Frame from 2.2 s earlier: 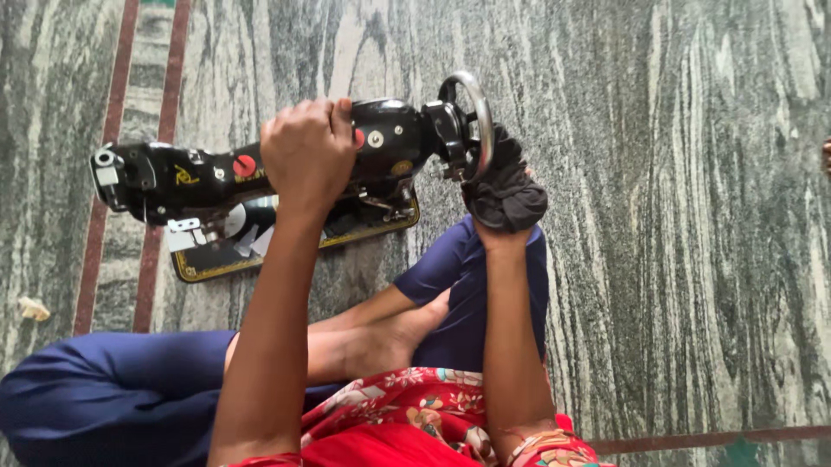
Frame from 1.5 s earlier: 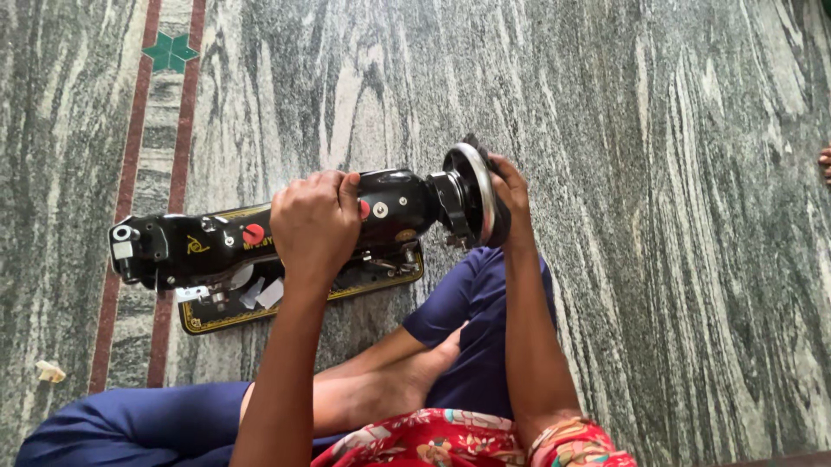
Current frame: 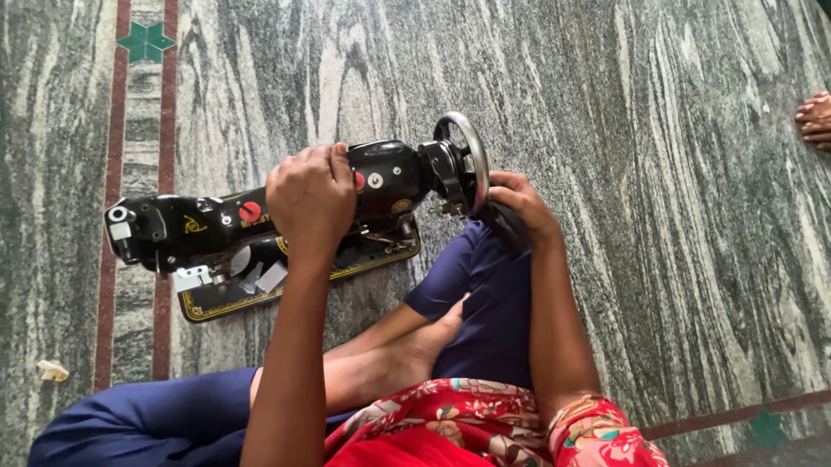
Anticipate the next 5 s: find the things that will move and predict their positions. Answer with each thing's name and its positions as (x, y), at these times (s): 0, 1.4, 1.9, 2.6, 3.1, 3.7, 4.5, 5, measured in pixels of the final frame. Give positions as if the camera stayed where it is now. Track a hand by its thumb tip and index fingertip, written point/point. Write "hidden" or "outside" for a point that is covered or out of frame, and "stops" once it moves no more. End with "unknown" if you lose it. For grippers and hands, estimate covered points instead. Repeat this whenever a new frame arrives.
black cloth: (506, 226) (522, 183) (479, 194) (509, 203) (468, 182) (509, 179) (486, 204) (501, 207)
right hand: (491, 193)/(478, 188) (523, 156)/(510, 140) (477, 168)/(473, 157) (511, 168)/(496, 157) (479, 153)/(465, 142) (513, 166)/(516, 157) (484, 172)/(471, 169) (497, 169)/(483, 168)

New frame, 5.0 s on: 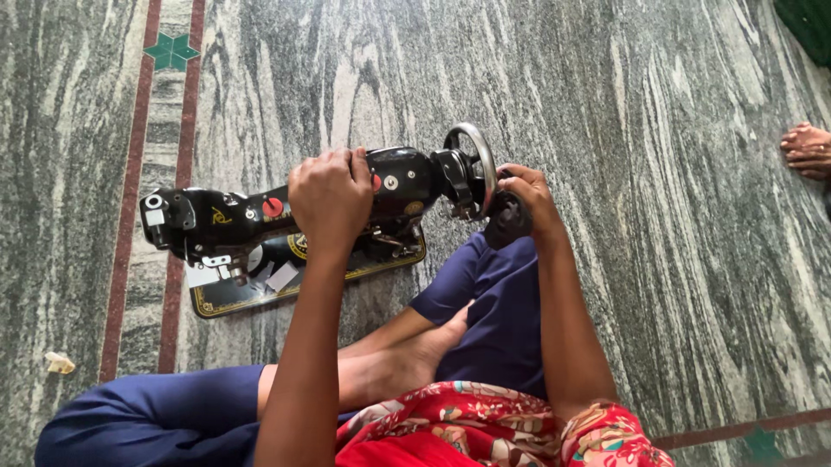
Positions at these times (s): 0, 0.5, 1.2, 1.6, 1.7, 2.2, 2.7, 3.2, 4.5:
black cloth: (508, 218) (495, 163) (507, 177) (460, 153) (449, 143) (459, 150) (493, 230) (461, 155) (584, 332)
right hand: (504, 182)/(491, 181) (490, 136)/(479, 130) (524, 156)/(515, 148) (437, 122)/(446, 114) (428, 123)/(433, 111) (442, 115)/(451, 102) (507, 217)/(513, 212) (444, 122)/(455, 111) (576, 343)/(590, 335)

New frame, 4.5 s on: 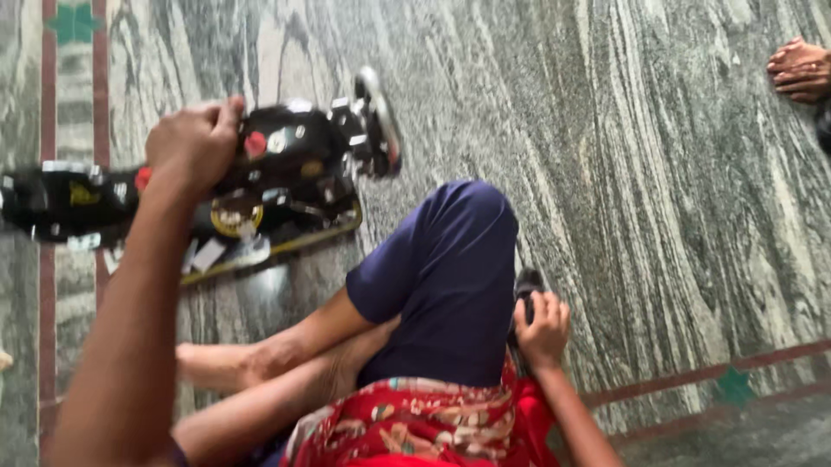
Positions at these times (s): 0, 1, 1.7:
black cloth: (527, 291) (494, 257) (352, 175)
left hand: (234, 101)/(232, 125) (237, 128)/(231, 140) (207, 100)/(218, 96)
right hand: (519, 303)/(534, 294) (487, 268)/(498, 261) (366, 164)/(375, 147)

